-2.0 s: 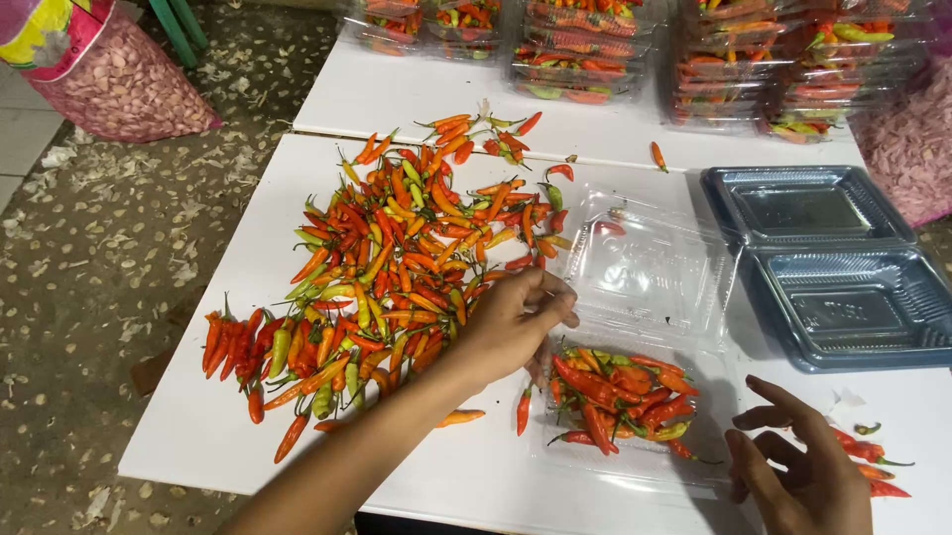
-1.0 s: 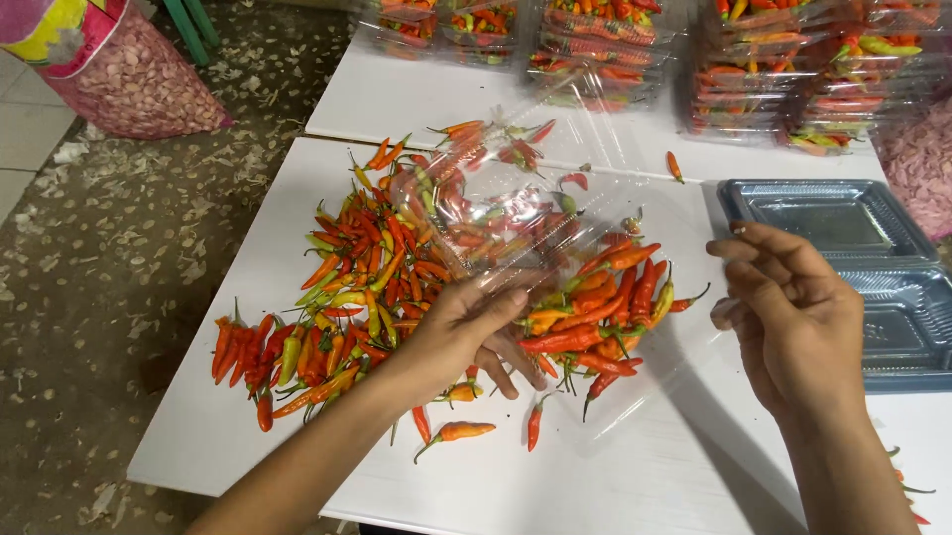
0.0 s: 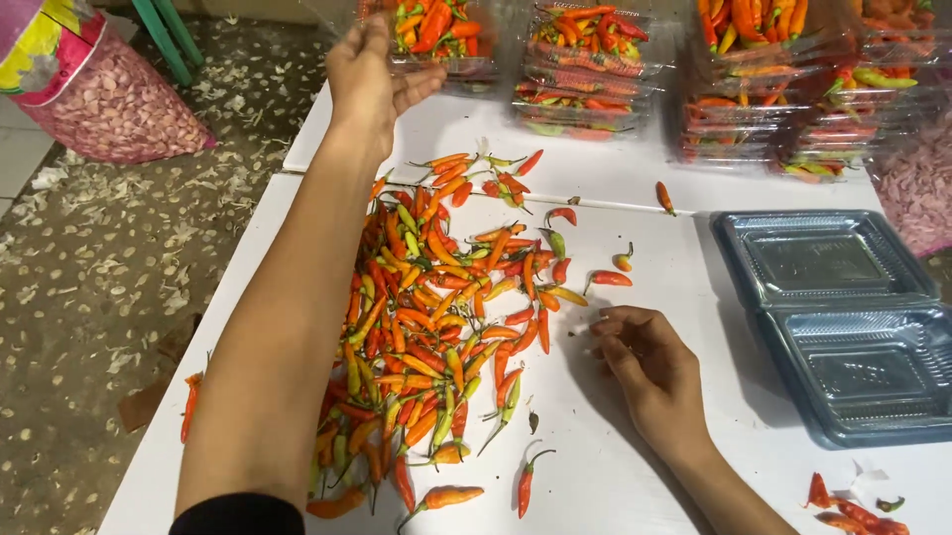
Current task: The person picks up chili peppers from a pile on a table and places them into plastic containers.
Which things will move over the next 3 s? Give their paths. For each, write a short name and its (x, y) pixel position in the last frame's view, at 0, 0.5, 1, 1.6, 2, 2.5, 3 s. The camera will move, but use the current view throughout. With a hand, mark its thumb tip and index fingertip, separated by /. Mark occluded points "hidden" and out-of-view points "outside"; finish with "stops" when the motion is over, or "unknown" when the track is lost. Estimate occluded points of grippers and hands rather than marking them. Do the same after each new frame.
clear plastic container full of chilies: (424, 30) (416, 1) (411, 3) (394, 16) (387, 12) (379, 28) (383, 34)
left hand: (379, 23)/(393, 25) outside outside/(416, 5) (358, 11)/(354, 4) (336, 18)/(316, 12) (296, 21)/(247, 11) (467, 296)/(467, 269)
right hand: (610, 342)/(605, 325) (603, 346)/(597, 327) (604, 347)/(596, 332) (603, 347)/(597, 326) (605, 348)/(600, 326) (611, 345)/(605, 321) (811, 247)/(794, 230)

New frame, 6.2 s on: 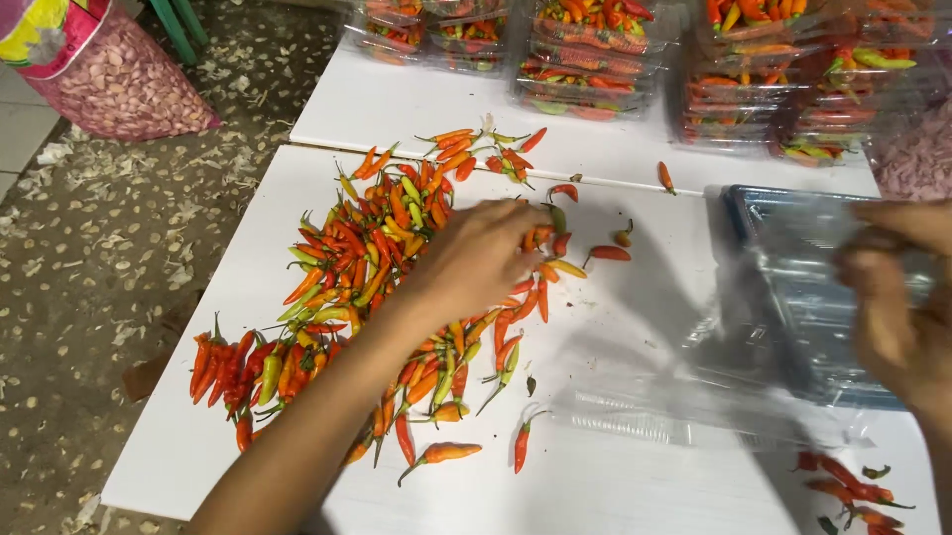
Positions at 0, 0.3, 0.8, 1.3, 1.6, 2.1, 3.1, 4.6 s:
clear plastic clamshell container: (714, 372) (640, 371) (626, 382) stops
red-orange chili pepper: hidden hidden hidden hidden hidden hidden (622, 334) (589, 392)
left hand: (533, 252)/(550, 222) (429, 211)/(450, 196) (463, 211)/(470, 140) (472, 176)/(471, 145) (465, 176)/(471, 148) (552, 259)/(571, 229) (574, 364)/(602, 327) (559, 326)/(574, 280)
right hand: (793, 252)/(798, 212) (674, 248)/(667, 228) (633, 263)/(631, 239) (666, 296)/(659, 273) (673, 297)/(672, 276) (666, 321)/(663, 289) (670, 329)/(671, 322) (625, 400)/(606, 391)

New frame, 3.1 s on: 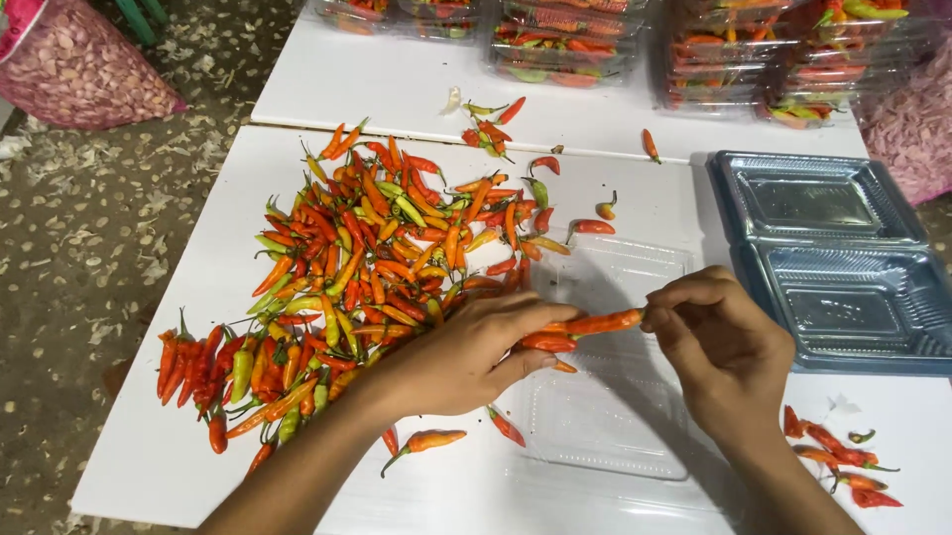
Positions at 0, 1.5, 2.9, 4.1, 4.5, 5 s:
red-orange chili pepper: (602, 322) (566, 383) (572, 370) stops
slim orange chili pepper: hidden (524, 281) (582, 350) (584, 387) stops
orange chili pepper with long stem: hidden hidden hidden (591, 337) (603, 339) (619, 331)
short red chili pepper: hidden (528, 297) (503, 267) (533, 292) (529, 279) (533, 283)
tapered orange chili pepper: hidden (558, 305) (525, 285) (559, 289) (552, 286) (553, 301)
left hand: (554, 357)/(582, 317) (536, 318)/(551, 268) (514, 277)/(541, 256) (547, 313)/(569, 281) (533, 293)/(561, 271) (528, 289)/(567, 276)
right hand: (652, 315)/(653, 308) (607, 392)/(588, 384) (612, 367)/(603, 351) (626, 353)/(629, 338) (636, 352)/(645, 332) (649, 337)/(642, 311)

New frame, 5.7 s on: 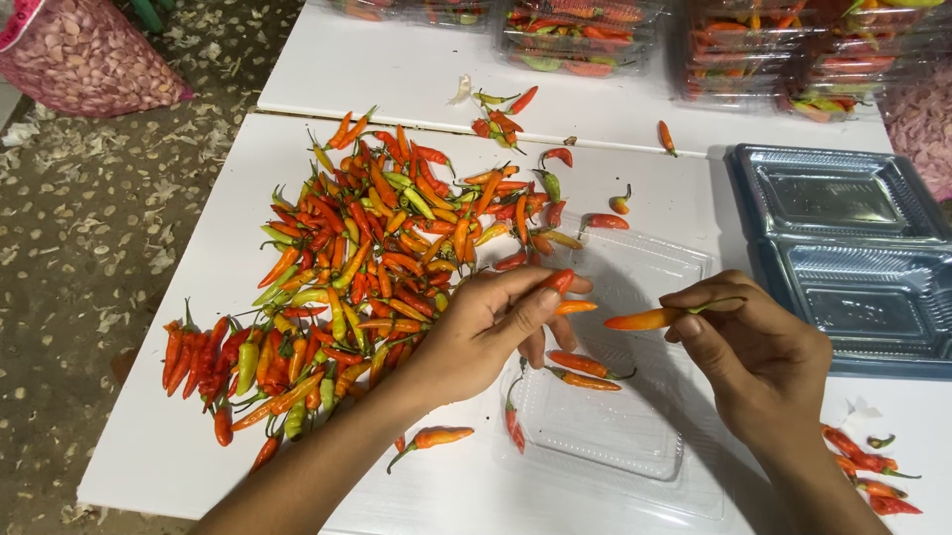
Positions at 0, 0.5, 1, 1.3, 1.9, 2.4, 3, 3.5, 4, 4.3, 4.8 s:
orange chili pepper with long stem: (644, 320) (659, 306) (668, 300) (663, 300) (663, 302) (661, 302) (665, 306) (665, 313) (614, 354) (593, 397) (592, 417)
short red chili pepper: (556, 282) (561, 319) (589, 357) (583, 369) (572, 392) stops
tapered orange chili pepper: (573, 308) (577, 325) (585, 345) (595, 382) (601, 343) (603, 367) (599, 347) (601, 348) (597, 417) (584, 435) (584, 435)
left hand: (555, 295)/(587, 288) (547, 325)/(582, 324) (588, 369)/(608, 332) (573, 390)/(595, 379) (580, 354)/(592, 346) (593, 378)/(591, 359) (591, 357)/(582, 332) (589, 355)/(576, 334) (601, 425)/(568, 393) (515, 265)/(493, 243) (475, 195)/(444, 183)
right hand: (679, 320)/(670, 309) (698, 306)/(690, 298) (709, 300)/(700, 298) (703, 301)/(697, 295) (707, 305)/(697, 303) (702, 303)/(693, 296) (699, 313)/(698, 293) (696, 320)/(697, 301) (648, 371)/(637, 357) (615, 406)/(612, 399) (599, 413)/(578, 380)

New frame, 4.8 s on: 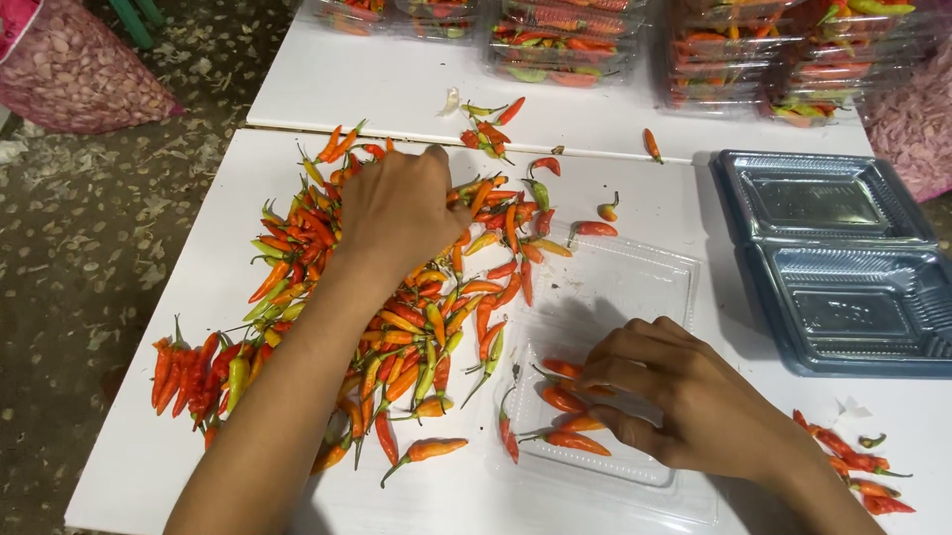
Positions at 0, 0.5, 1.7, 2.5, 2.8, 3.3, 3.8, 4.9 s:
pair of orange chili peppers: hidden hidden (482, 162) (608, 337) (623, 325) (636, 318) (639, 322) (632, 317)
long orange chili pepper: hidden hidden hidden (562, 318) (543, 307) (534, 301) (531, 300) (545, 299)
orange chili pepper with green stem: hidden hidden hidden hidden hidden hidden (505, 311) (522, 300)
left hand: (463, 204)/(433, 193) (489, 209)/(472, 177) (474, 175)/(477, 156) (569, 339)/(549, 348) (554, 323)/(551, 328) (543, 319)/(548, 315) (537, 319)/(548, 313) (531, 322)/(536, 296)
right hand: (588, 417)/(567, 385) (593, 417)/(568, 384) (594, 401)/(578, 376) (627, 348)/(619, 322) (647, 332)/(643, 308) (670, 317)/(667, 293) (671, 321)/(666, 294) (662, 329)/(662, 296)

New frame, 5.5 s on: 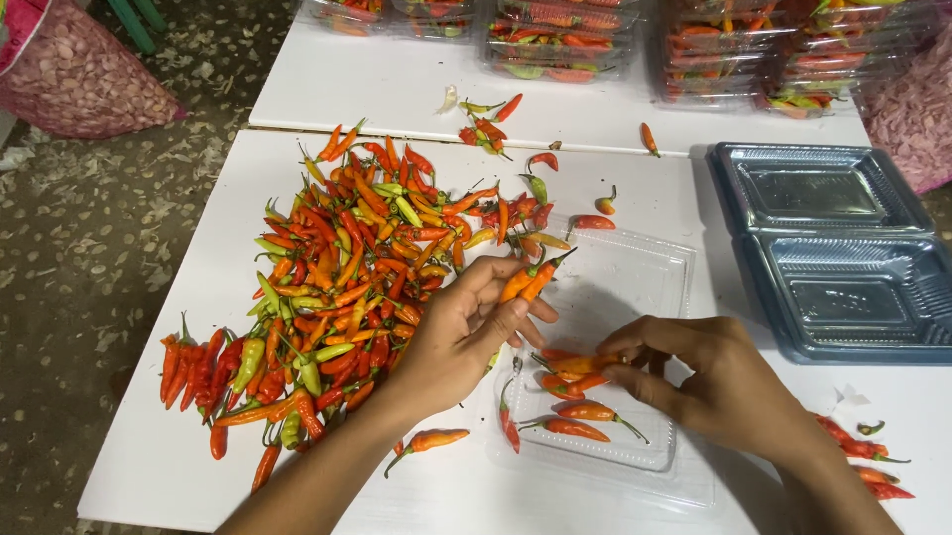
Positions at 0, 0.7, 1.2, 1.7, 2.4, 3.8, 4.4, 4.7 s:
pair of orange chili peppers: (583, 367) (577, 386) stops
long orange chili pepper: (537, 282) (571, 333) (595, 333) (605, 320) (627, 308) (585, 381) stops
orange chili pepper with green stem: (515, 285) (553, 327) (531, 307) (521, 294) (538, 319) (556, 378) stops
left hand: (526, 306)/(531, 280) (553, 345)/(573, 324) (534, 324)/(556, 298) (521, 307)/(537, 290) (533, 330)/(523, 310) (445, 310)/(438, 244) (407, 333)/(420, 302) (403, 322)/(405, 300)
right hand: (606, 379)/(600, 359) (622, 362)/(624, 305) (641, 331)/(636, 319) (652, 322)/(650, 310) (680, 313)/(679, 299) (611, 376)/(608, 358) (623, 357)/(620, 343) (624, 355)/(620, 346)

